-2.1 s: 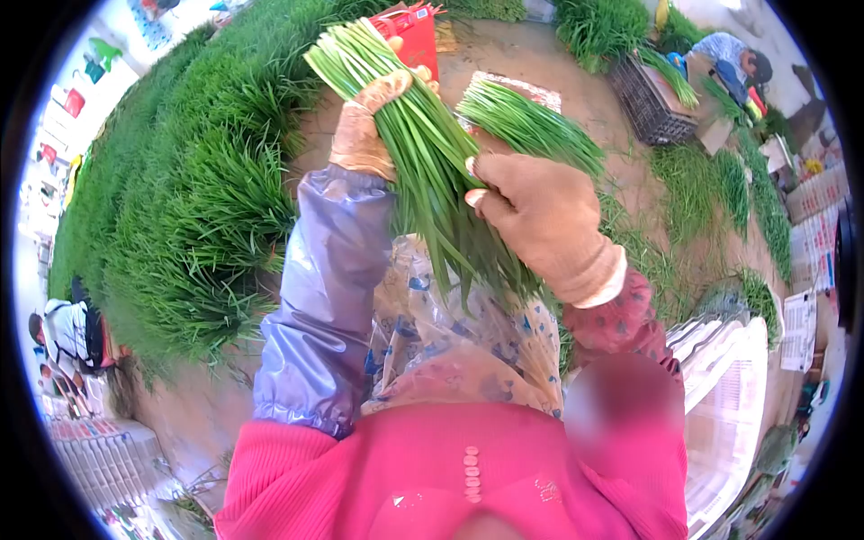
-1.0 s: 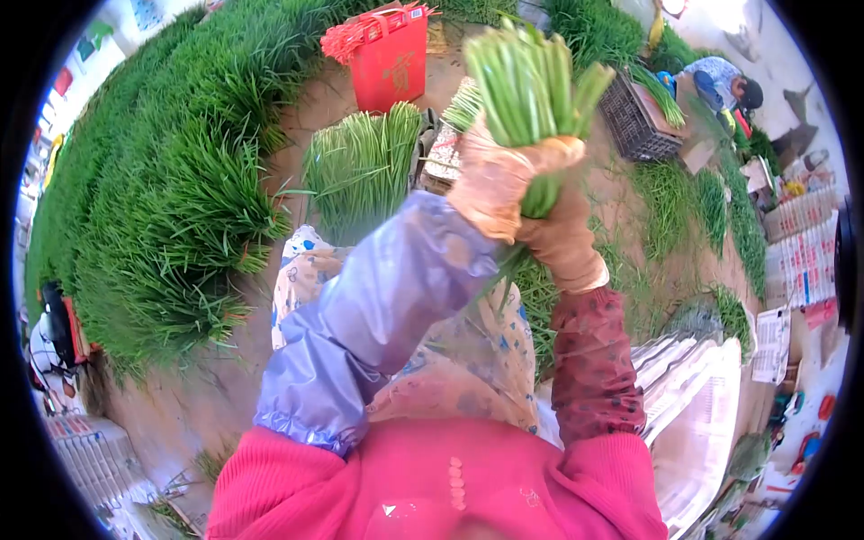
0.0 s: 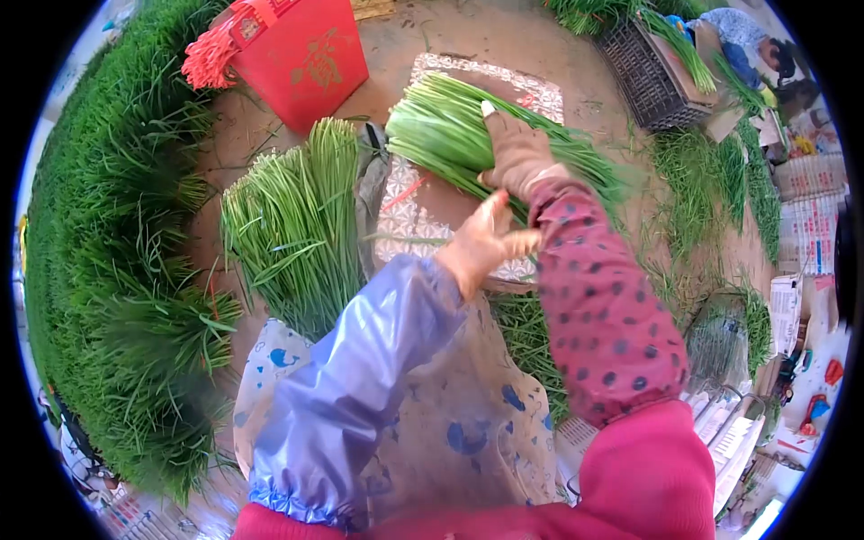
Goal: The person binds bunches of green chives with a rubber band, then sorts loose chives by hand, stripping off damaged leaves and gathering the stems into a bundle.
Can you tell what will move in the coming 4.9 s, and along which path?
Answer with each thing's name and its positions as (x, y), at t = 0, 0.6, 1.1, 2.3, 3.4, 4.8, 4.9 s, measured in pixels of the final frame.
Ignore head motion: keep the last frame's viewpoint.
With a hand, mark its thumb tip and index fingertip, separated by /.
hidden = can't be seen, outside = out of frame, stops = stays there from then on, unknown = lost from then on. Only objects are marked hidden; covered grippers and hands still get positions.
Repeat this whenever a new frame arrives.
bunch of green chives: (479, 146) (501, 134) (490, 145) hidden (487, 153) (504, 170) (503, 172)
red rubber band: (402, 197) hidden hidden hidden (413, 187) (476, 139) (476, 141)
left hand: (538, 234)/(500, 193) (446, 161)/(493, 87) (458, 136)/(487, 101) unknown
right hand: (484, 168)/(490, 113) (483, 165)/(495, 103) (536, 101)/(543, 96) (478, 81)/(493, 78) (475, 100)/(490, 93) (473, 134)/(474, 131) (476, 135)/(474, 131)

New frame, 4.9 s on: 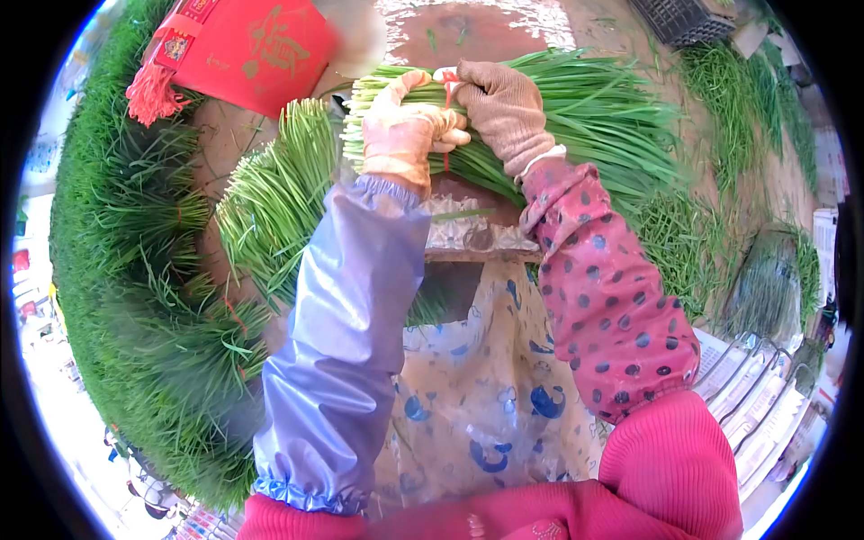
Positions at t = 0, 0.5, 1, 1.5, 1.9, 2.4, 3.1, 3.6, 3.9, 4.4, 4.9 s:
bunch of green chives: (502, 121) (505, 117) (504, 119) (565, 131) (534, 114) (483, 137) (473, 137) (540, 137) (526, 152) (498, 145) (534, 99)
red rubber band: (448, 92) (448, 85) (449, 79) (448, 90) (448, 98) (447, 109) (449, 149) (488, 124) (485, 127) (507, 115) hidden
left hand: (458, 113)/(427, 83) (457, 105)/(424, 72) (439, 105)/(431, 63) (450, 113)/(457, 93) (453, 100)/(448, 89) (434, 97)/(440, 92) (436, 116)/(453, 107) (493, 117)/(487, 117) (485, 123)/(483, 120) (513, 185)/(461, 83) (496, 100)/(481, 86)
right hand: (455, 82)/(454, 76) (455, 89)/(448, 78) (454, 82)/(445, 76) (457, 54)/(451, 44) (441, 111)/(458, 51) (612, 162)/(597, 104) outside (722, 246)/(709, 178) (510, 143)/(511, 114) (520, 85)/(505, 88) (539, 146)/(525, 147)

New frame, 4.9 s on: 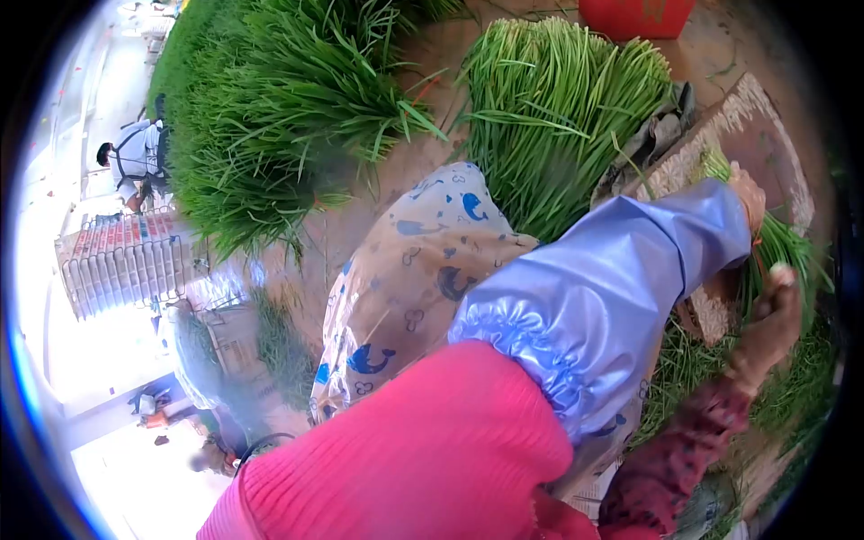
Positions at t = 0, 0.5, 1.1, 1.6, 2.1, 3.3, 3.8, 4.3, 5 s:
bunch of green chives: (767, 236) (765, 239) (765, 271) outside outside hidden hidden hidden hidden
left hand: (754, 211)/(752, 192) (752, 222)/(755, 191) (691, 277)/(724, 193) outside outside (578, 134)/(586, 127) (542, 35)/(541, 29) (607, 59)/(607, 44) (549, 81)/(553, 68)
right hand: (782, 274)/(774, 264) (735, 294)/(728, 286) (787, 288)/(777, 252) outside (631, 112)/(623, 87) (602, 181)/(608, 163) (593, 68)/(625, 55) (584, 72)/(621, 59) (617, 75)/(631, 68)

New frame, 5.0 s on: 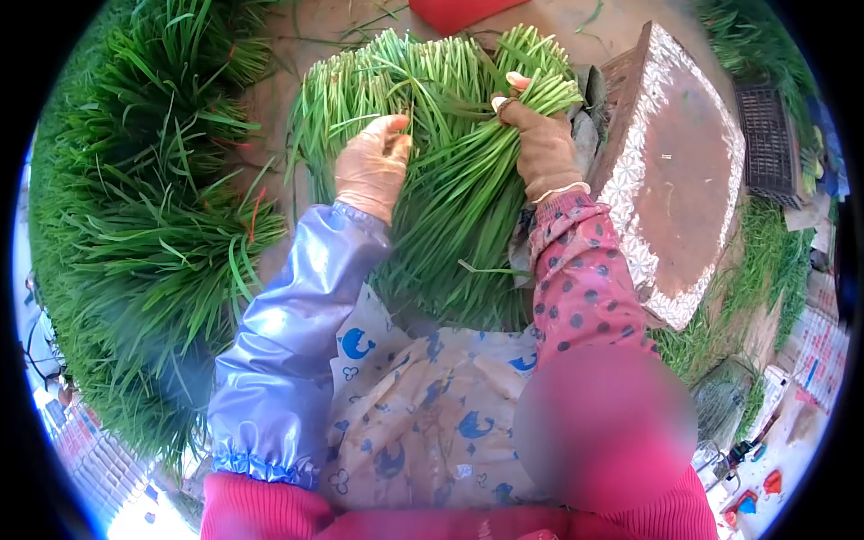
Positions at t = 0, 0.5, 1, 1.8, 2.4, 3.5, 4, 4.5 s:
bunch of green chives: (486, 169) (483, 191) (478, 199) (407, 178) (397, 175) (413, 184) (431, 185) (427, 187)
left hand: (403, 140)/(403, 118) (393, 178)/(369, 161) (391, 169)/(369, 152) (360, 169)/(353, 144) (338, 156)/(332, 137) (402, 151)/(369, 100) (364, 104)/(407, 104) (374, 176)/(364, 141)
right hand: (497, 99)/(511, 78) (505, 96)/(497, 90) (504, 121)/(499, 106) (371, 142)/(397, 112) (361, 133)/(386, 107) (398, 115)/(410, 108) (453, 122)/(460, 115) (441, 130)/(452, 123)

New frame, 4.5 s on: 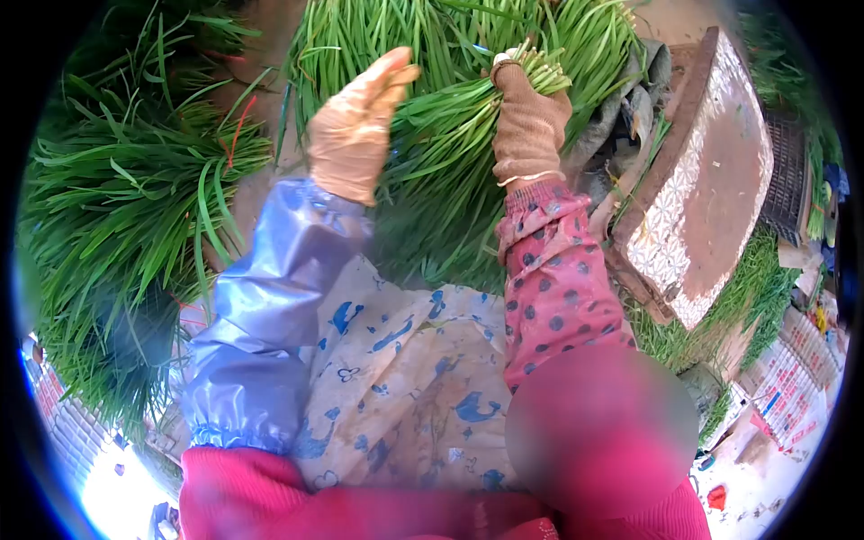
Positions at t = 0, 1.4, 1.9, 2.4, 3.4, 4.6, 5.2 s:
bunch of green chives: (466, 124) (488, 203) (626, 236) (726, 414) (780, 468) (793, 382) (655, 515)
left hand: (406, 98)/(399, 55) (426, 82)/(390, 9) (404, 82)/(385, 3) (711, 507)/(717, 431) (751, 450)/(784, 433) (688, 527)/(705, 458) (681, 499)/(677, 483)
right hand: (501, 61)/(509, 59) (495, 143)/(494, 86) (734, 146)/(721, 112) (779, 415)/(784, 386) unknown

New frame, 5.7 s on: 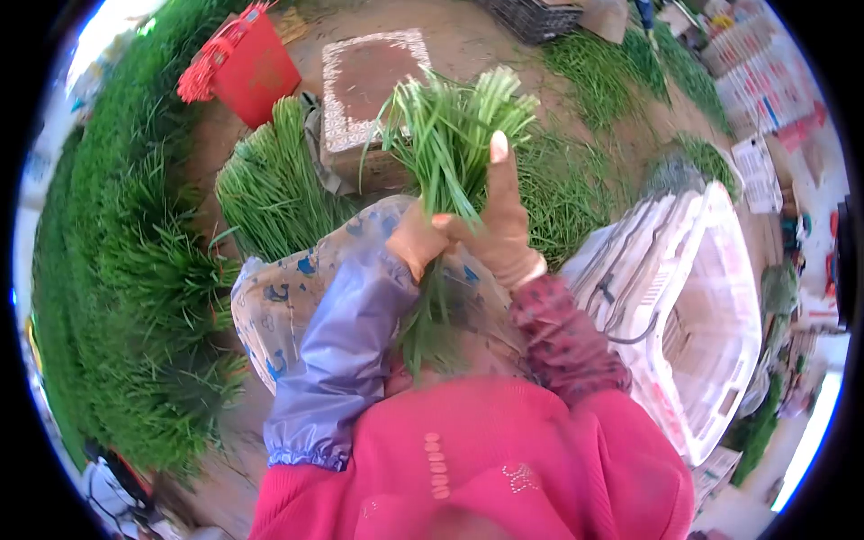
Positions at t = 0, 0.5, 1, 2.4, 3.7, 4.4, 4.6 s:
bunch of green chives: (448, 175) (468, 230) (433, 226) (425, 277) (400, 270) (395, 277) (398, 280)
left hand: (464, 225)/(468, 213) (416, 278)/(433, 225) (383, 262)/(404, 217) (369, 275)/(434, 262) (367, 329)/(380, 278) (374, 338)/(380, 310) (371, 343)/(376, 316)
right hand: (446, 203)/(489, 143) (577, 134)/(568, 133) (515, 171)/(520, 140) (446, 229)/(452, 222) (480, 240)/(466, 219) (473, 233)/(479, 185) (464, 202)/(457, 190)

